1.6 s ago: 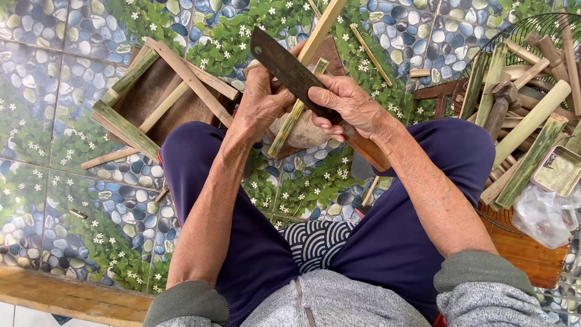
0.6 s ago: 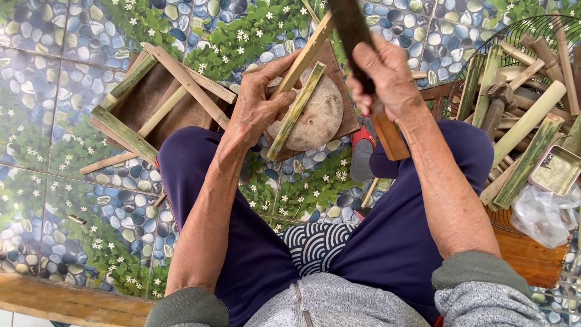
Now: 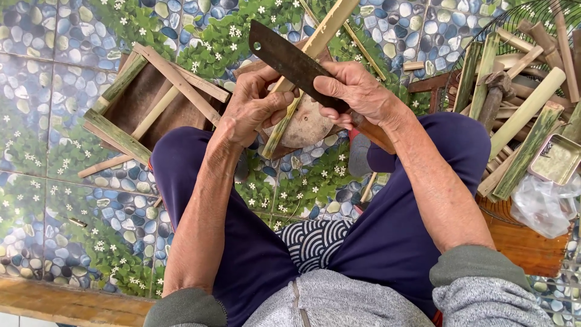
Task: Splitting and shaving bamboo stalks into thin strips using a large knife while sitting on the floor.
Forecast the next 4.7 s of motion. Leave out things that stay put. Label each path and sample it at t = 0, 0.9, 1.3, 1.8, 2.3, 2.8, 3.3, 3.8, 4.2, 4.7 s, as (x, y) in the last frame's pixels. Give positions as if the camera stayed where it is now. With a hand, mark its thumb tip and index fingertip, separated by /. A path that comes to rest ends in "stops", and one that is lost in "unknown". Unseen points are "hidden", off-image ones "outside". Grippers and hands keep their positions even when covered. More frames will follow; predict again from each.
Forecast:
large knife with wooden handle: (320, 86) (353, 39) (340, 67) (318, 75) (305, 69) (307, 73) (314, 78) (338, 63) (341, 59) (331, 60)
bamboo strip with pale shaved face: (314, 45) (298, 84) (296, 47) (295, 42) (266, 24) (290, 44) (292, 57) (298, 60) (295, 64) (298, 57)
left hand: (294, 94)/(304, 71) (285, 106)/(297, 84) (285, 89)/(291, 54) (288, 77)/(288, 74) (265, 59)/(264, 48) (281, 96)/(284, 61) (285, 104)/(295, 77) (287, 102)/(290, 66) (282, 108)/(292, 71) (278, 106)/(290, 69)
right hand: (316, 86)/(305, 89) (334, 54)/(333, 46) (327, 58)/(335, 55) (306, 94)/(310, 59) (314, 85)/(305, 61) (311, 74)/(309, 59) (304, 80)/(317, 76) (330, 60)/(339, 59) (346, 67)/(340, 58) (333, 63)/(330, 61)

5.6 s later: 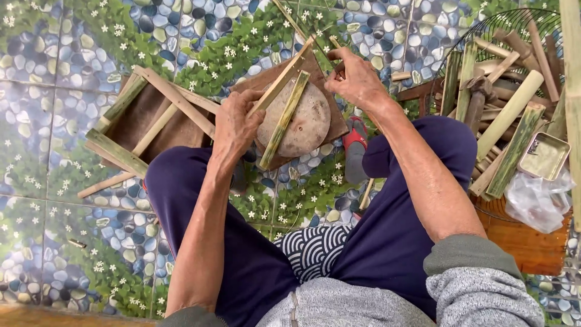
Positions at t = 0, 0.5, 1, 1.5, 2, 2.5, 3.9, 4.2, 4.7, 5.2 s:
large knife with wooden handle: (330, 68) (332, 94) (306, 123) (331, 92) (319, 106) (321, 102) (421, 36) (405, 40) (408, 41) (389, 48)
bamboo strip with pale shaved face: (280, 82) (263, 103) (256, 99) (271, 96) (281, 79) (279, 76) (300, 66) (297, 68) (322, 77) (303, 90)
left hand: (260, 111)/(264, 95) (248, 109)/(256, 99) (242, 100)/(247, 93) (255, 94)/(266, 88) (278, 73)/(277, 69) (275, 71)/(276, 70) (253, 69)/(248, 70) (253, 70)/(248, 72) (276, 95)/(290, 85) (303, 83)/(313, 78)
right hand: (326, 84)/(327, 56) (325, 99)/(325, 94) (304, 130)/(304, 108) (327, 113)/(338, 86) (320, 124)/(329, 122) (318, 117)/(324, 118) (400, 36)/(388, 31) (385, 39)/(379, 45) (389, 32)/(383, 35) (367, 43)/(368, 43)

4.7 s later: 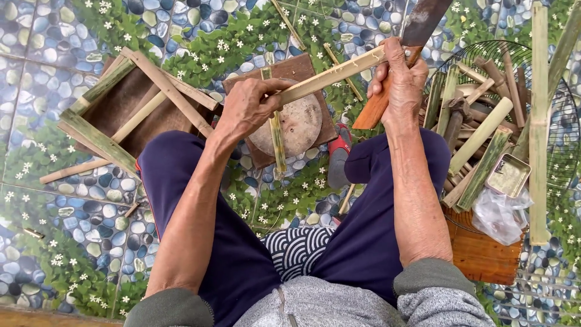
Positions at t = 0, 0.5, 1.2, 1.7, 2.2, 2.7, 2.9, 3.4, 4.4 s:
large knife with wooden handle: (407, 55) (389, 59) (379, 65) (366, 67) (352, 72) (345, 74) (376, 62) (399, 53) (378, 50)
bamboo strip with pale shaved face: (322, 79) (303, 90) (290, 95) (282, 103) (278, 116) (281, 114) (303, 83) (310, 67) (313, 87)
left hand: (275, 92)/(289, 83) (304, 83)/(314, 79) (316, 78)/(308, 85) (312, 78)/(310, 83) (325, 79)/(317, 78) (317, 74)/(310, 80) (249, 39)/(261, 53) (292, 68)/(279, 46) (291, 103)/(289, 105)
right hand: (391, 44)/(383, 46) (370, 51)/(369, 52) (360, 55)/(357, 68) (346, 62)/(347, 68) (329, 68)/(329, 78) (326, 69)/(325, 88) (358, 59)/(351, 73) (387, 47)/(378, 56) (352, 56)/(355, 57)

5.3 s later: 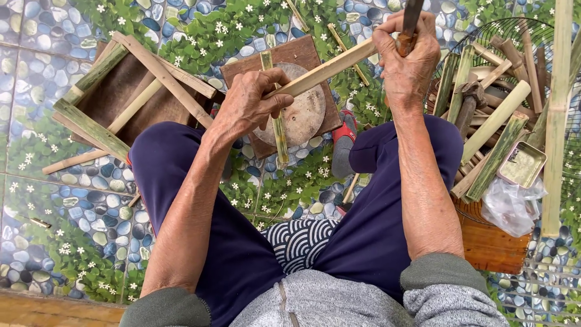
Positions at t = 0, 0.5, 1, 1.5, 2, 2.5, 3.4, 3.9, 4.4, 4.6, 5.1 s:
large knife with wooden handle: (409, 32) (410, 44) (371, 58) (339, 63) (359, 49) (526, 67) (480, 123) stops
bamboo strip with pale shaved face: (325, 71) (312, 59) (296, 72) (299, 57) (295, 61) (270, 34) (237, 44) (212, 20) (250, 35) (262, 38) (272, 40)
green mottled bamboo strip: (275, 108) (275, 108) (275, 108) (275, 108) (275, 108) (275, 108) (275, 108) (289, 74) (302, 27) (288, 35) (292, 38)
left hand: (294, 94)/(291, 96) (283, 84)/(285, 79) (286, 94)/(301, 67) (283, 88)/(295, 61) (281, 91)/(295, 61) (262, 49)/(265, 33) (247, 49)/(239, 49) (207, 38)/(229, 29) (259, 51)/(265, 46) (269, 49)/(274, 44) (279, 50)/(284, 46)
right hand: (379, 28)/(383, 30) (404, 25)/(388, 30) (363, 37)/(365, 54) (332, 61)/(329, 63) (356, 36)/(355, 51) (543, 46)/(531, 36) (269, 131)/(287, 110) (307, 109)/(303, 105) (295, 73)/(298, 53) (293, 80)/(298, 55) (295, 80)/(299, 52)

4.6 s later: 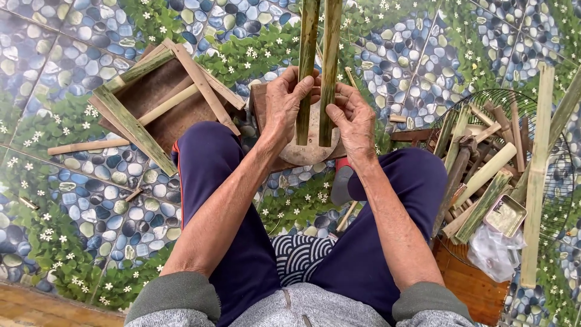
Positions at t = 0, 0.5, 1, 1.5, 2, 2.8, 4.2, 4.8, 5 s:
bamboo strip with pale shaved face: (307, 65) (316, 68) (306, 79) (280, 68) (314, 87) (324, 95) (305, 103) (295, 130) (297, 129)
green mottled bamboo strip: (330, 67) (332, 70) (320, 80) (295, 64) (329, 85) (342, 98) (321, 103) (308, 132) (308, 130)
left hand: (311, 75)/(315, 73) (321, 77)/(324, 75) (318, 81)/(314, 71) (293, 62)/(287, 56) (322, 93)/(323, 79) (330, 104)/(335, 90) (305, 108)/(308, 100) (286, 138)/(289, 123) (284, 140)/(287, 132)
right hand: (326, 104)/(333, 85) (328, 104)/(335, 82) (322, 107)/(326, 82) (319, 108)/(311, 106) (319, 122)/(315, 123) (325, 128)/(322, 128) (303, 145)/(310, 146) (293, 167)/(301, 171) (293, 174)/(298, 180)

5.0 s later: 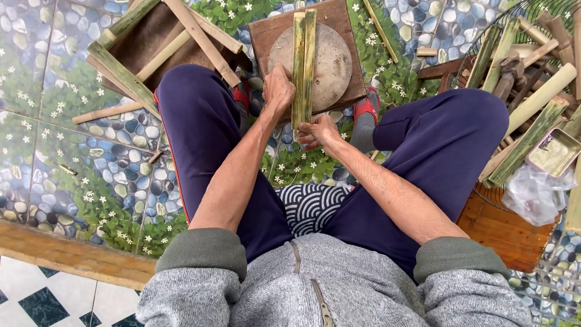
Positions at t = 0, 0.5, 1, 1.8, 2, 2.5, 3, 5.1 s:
bamboo strip with pale shaved face: (299, 71) (300, 62) (312, 101) (310, 68) (297, 85) (286, 81) (288, 79) (463, 75)
green mottled bamboo strip: (309, 70) (305, 64) (320, 103) (326, 52) (323, 63) (329, 64) (340, 61) (504, 68)
left hand: (285, 85)/(288, 76) (298, 88)/(318, 66) (334, 97)/(331, 94) (313, 54)/(311, 45) (296, 65)/(294, 51) (280, 62)/(273, 44) (291, 68)/(286, 34) (441, 79)/(432, 75)
right hand: (297, 122)/(303, 128) (321, 115)/(324, 118) (401, 106)/(390, 102) (318, 79)/(320, 71) (329, 77)/(331, 69) (341, 80)/(343, 74) (332, 87)/(337, 60) (307, 50)/(302, 28)

